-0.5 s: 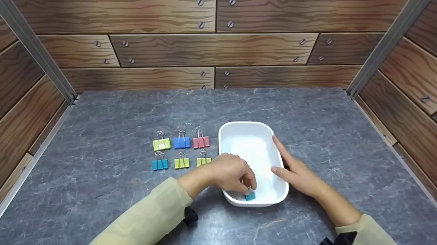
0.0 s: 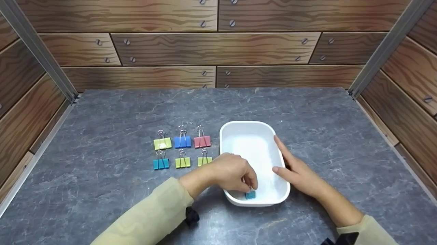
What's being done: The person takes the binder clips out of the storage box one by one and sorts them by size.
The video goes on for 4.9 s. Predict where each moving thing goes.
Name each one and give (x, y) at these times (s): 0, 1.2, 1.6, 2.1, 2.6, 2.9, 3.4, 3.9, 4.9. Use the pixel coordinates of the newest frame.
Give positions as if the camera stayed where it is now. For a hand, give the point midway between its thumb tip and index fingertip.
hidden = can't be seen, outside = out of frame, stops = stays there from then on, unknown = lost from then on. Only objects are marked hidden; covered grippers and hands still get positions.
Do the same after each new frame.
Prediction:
small teal binder clip: (251, 195) (241, 162) (206, 161) (188, 176) (185, 179) stops
left hand: (257, 191) (247, 159) (214, 158) (198, 172) (195, 176) (193, 174) (193, 174) (193, 175) (215, 154)

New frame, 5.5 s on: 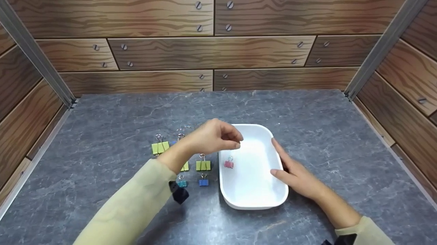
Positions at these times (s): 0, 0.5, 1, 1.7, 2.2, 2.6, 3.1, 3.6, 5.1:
small pink binder clip: (229, 164) (229, 164) (229, 164) (229, 164) (228, 165) (235, 161) (231, 150) (199, 158) (159, 187)
left hand: (245, 148) (242, 157) (241, 159) (239, 161) (240, 161) (245, 156) (239, 146) (208, 154) (170, 181)

